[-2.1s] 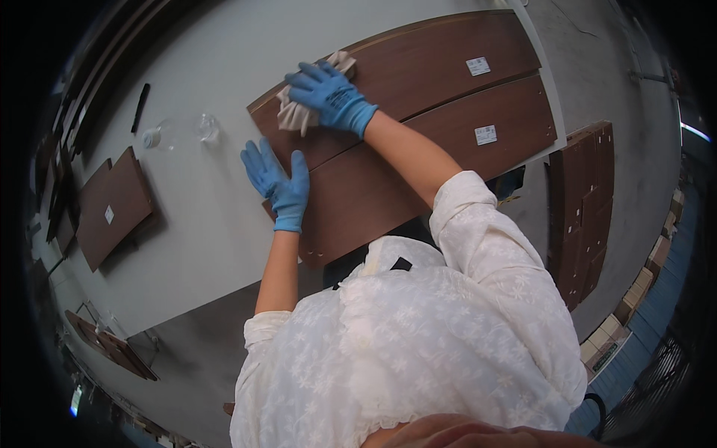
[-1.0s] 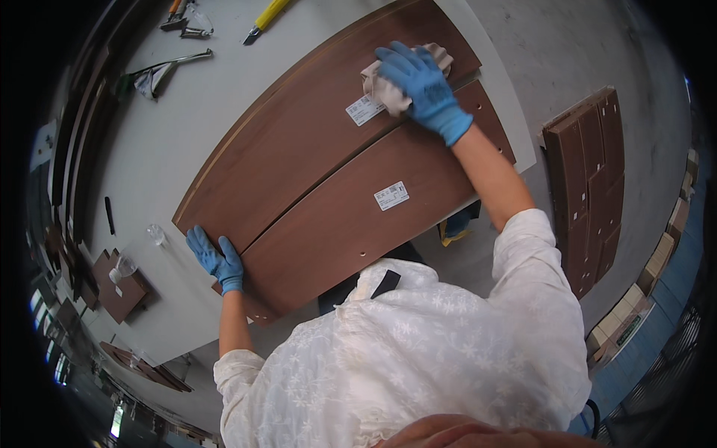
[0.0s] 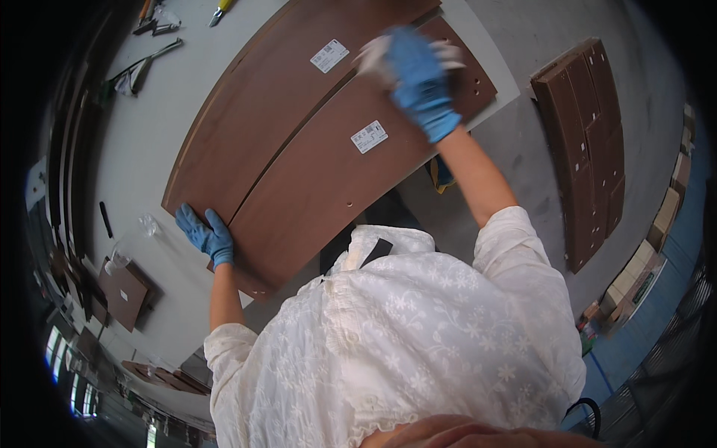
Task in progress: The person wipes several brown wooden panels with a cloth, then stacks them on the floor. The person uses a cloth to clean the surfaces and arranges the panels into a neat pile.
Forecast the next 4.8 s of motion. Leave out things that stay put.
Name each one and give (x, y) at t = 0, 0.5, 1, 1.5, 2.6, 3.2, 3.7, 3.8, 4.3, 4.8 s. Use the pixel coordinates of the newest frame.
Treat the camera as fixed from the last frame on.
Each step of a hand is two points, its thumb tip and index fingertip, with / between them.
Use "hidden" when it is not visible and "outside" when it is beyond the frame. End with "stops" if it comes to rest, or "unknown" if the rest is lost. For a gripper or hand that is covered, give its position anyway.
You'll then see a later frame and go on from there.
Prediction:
beige cleaning cloth: (403, 58) (412, 122) (515, 58) (426, 124) (279, 212) (257, 301) (427, 161) (488, 145) (340, 231) (360, 201)
long brown panel with holes: (334, 166) (334, 166) (334, 166) (334, 166) (334, 166) (334, 166) (321, 178) (317, 179) (330, 173) (318, 175)
left hand: (209, 211)/(185, 205) (207, 201)/(182, 196) (209, 199)/(184, 194) (209, 196)/(184, 191) (197, 243)/(191, 237) (296, 276)/(281, 264) (263, 268)/(271, 257) (264, 269)/(269, 259) (274, 275)/(278, 266) (262, 265)/(266, 256)
right hand: (400, 68)/(403, 41) (409, 138)/(403, 115) (516, 77)/(522, 58) (417, 134)/(416, 111) (280, 221)/(273, 212) (262, 309)/(251, 304) (422, 164)/(417, 151) (475, 146)/(479, 132) (344, 248)/(325, 236) (352, 220)/(338, 207)

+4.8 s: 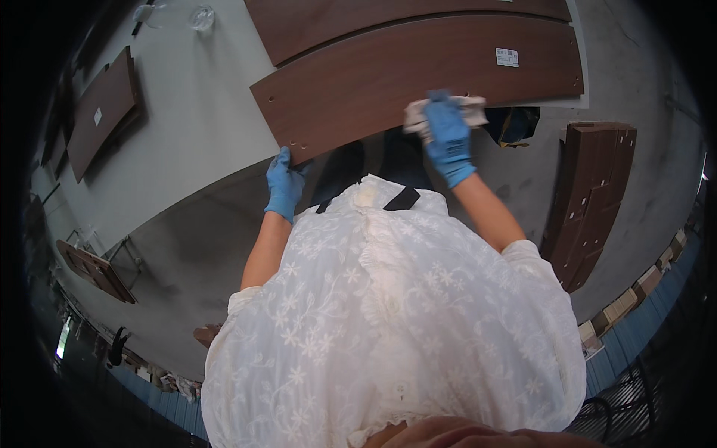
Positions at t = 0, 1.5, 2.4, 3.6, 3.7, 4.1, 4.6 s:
beige cleaning cloth: (441, 114) (538, 82) (561, 40) (404, 74) (468, 39) (435, 39) (587, 39)
long brown panel with holes: (417, 69) (437, 79) (430, 63) (454, 60) (450, 63) (464, 66) (464, 66)
left hand: (284, 148)/(290, 142) (314, 190)/(293, 152) (284, 109)/(280, 100) (273, 95)/(258, 119) (268, 103)/(262, 120) (223, 87)/(208, 81) (366, 78)/(338, 44)
right hand: (421, 130)/(417, 109) (541, 76)/(536, 69) (560, 29)/(552, 35) (415, 78)/(400, 56) (469, 49)/(468, 29) (431, 44)/(437, 28) (585, 36)/(590, 33)

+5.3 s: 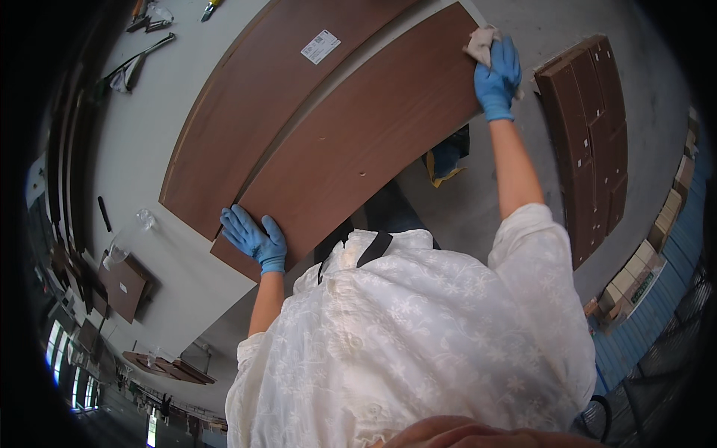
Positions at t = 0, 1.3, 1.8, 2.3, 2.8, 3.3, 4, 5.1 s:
beige cleaning cloth: (485, 47) (238, 290) (325, 189) (283, 320) (262, 304) (260, 264) (324, 203) (324, 203)
long brown panel with groove: (267, 90) (267, 90) (267, 90) (267, 90) (267, 90) (267, 90) (272, 115) (237, 125)
long brown panel with holes: (347, 140) (347, 140) (319, 189) (300, 223) (283, 247) (266, 272) stops
left hand: (265, 216)/(233, 206) (289, 245)/(292, 238) (278, 250)/(281, 244) (248, 261)/(274, 244) (257, 256)/(270, 246) (261, 277)/(259, 278) (194, 203)/(186, 213) (144, 220)/(147, 218)
right hand: (479, 56)/(489, 39) (263, 221)/(247, 209) (363, 106)/(371, 88) (326, 193)/(321, 176) (303, 222)/(286, 214) (338, 197)/(345, 173) outside outside

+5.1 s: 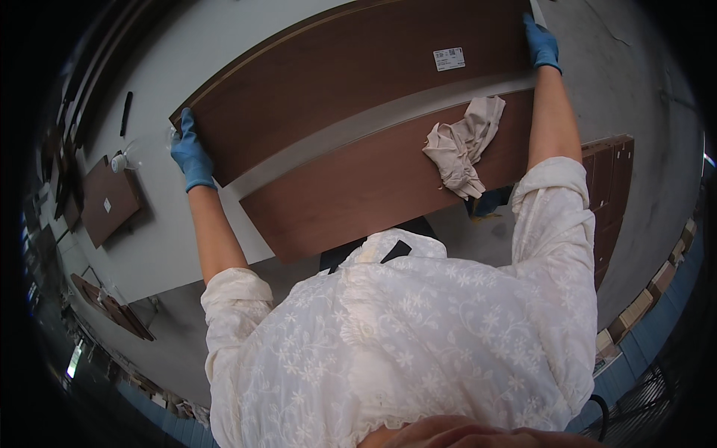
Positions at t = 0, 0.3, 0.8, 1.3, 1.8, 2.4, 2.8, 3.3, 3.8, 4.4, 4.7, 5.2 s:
beige cleaning cloth: (462, 146) (462, 146) (462, 146) (473, 130) (446, 69) (426, 72) (446, 74) (506, 109) (497, 127) (516, 102) (399, 74) (580, 109)
long brown panel with groove: (353, 65) (355, 68) (358, 59) (362, 59) (368, 67) (362, 67) (366, 67) (366, 59) (412, 81) (409, 90) (432, 85) (419, 63)
left hand: (188, 111)/(189, 115) (195, 108)/(198, 116) (190, 98)/(196, 111) (202, 94)/(206, 107) (214, 98)/(221, 108) (218, 101)/(222, 108) (224, 102)/(228, 110) (170, 114)/(196, 109) (222, 115)/(216, 112) (258, 136)/(266, 131) (268, 124)/(276, 120) (248, 112)/(257, 108)
right hand: (526, 16)/(537, 24) (408, 92)/(415, 56) (523, 87)/(535, 83) (445, 153)/(450, 132) (429, 75)/(429, 53) (423, 86)/(414, 64) (441, 92)/(434, 70) (524, 100)/(517, 93) (511, 106)/(501, 100) (501, 96)/(495, 90) (378, 96)/(378, 81) (559, 96)/(570, 90)

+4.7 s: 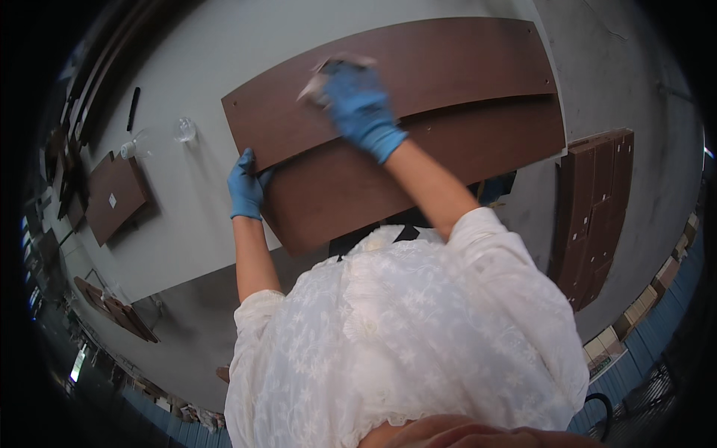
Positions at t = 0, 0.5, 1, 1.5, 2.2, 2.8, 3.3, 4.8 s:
beige cleaning cloth: (334, 78) (540, 54) (348, 53) (536, 46) (536, 1) (272, 106) (287, 145) (291, 269)
long brown panel with groove: (387, 73) (368, 56) (356, 70) (402, 80) (362, 43) (350, 62) (357, 76) (357, 76)
left hand: (247, 154)/(254, 148) (225, 148)/(233, 142) (237, 178)/(244, 184) (272, 163)/(254, 152) (227, 153)/(217, 148) (225, 183)/(221, 176) (248, 182)/(254, 164) (286, 300)/(287, 296)
right hand: (337, 99)/(332, 86) (520, 46)/(529, 37) (367, 73)/(363, 55) (504, 37)/(519, 27) outside (291, 131)/(273, 122) (282, 145)/(267, 148) (286, 281)/(292, 287)

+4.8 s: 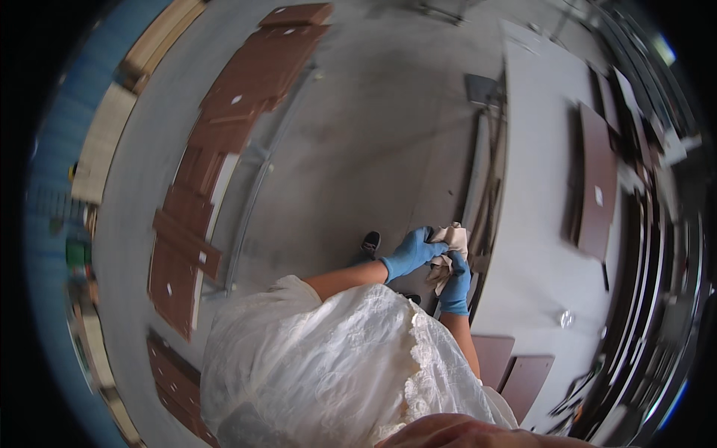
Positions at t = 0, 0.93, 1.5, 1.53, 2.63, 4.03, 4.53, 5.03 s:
beige cleaning cloth: (449, 249) (419, 193) (404, 200) (399, 202) (257, 238) (431, 299) (381, 293) (294, 216)
narrow brown panel with groove: (187, 243) (187, 243) (187, 243) (187, 243) (307, 249) (303, 249) (274, 266) (272, 267)
left hand: (443, 245)/(440, 242) (393, 235)/(388, 233) (355, 328)/(362, 333) (356, 328)/(363, 334) (461, 309)/(463, 312) (455, 333)/(451, 296) (428, 333)/(421, 300) (430, 322)/(438, 304)
right hand: (455, 252)/(442, 250) (424, 183)/(413, 191) (403, 190)/(398, 195) (397, 193)/(393, 198) (266, 232)/(257, 238) (436, 283)/(429, 305) (383, 280)/(374, 293) (295, 215)/(289, 212)

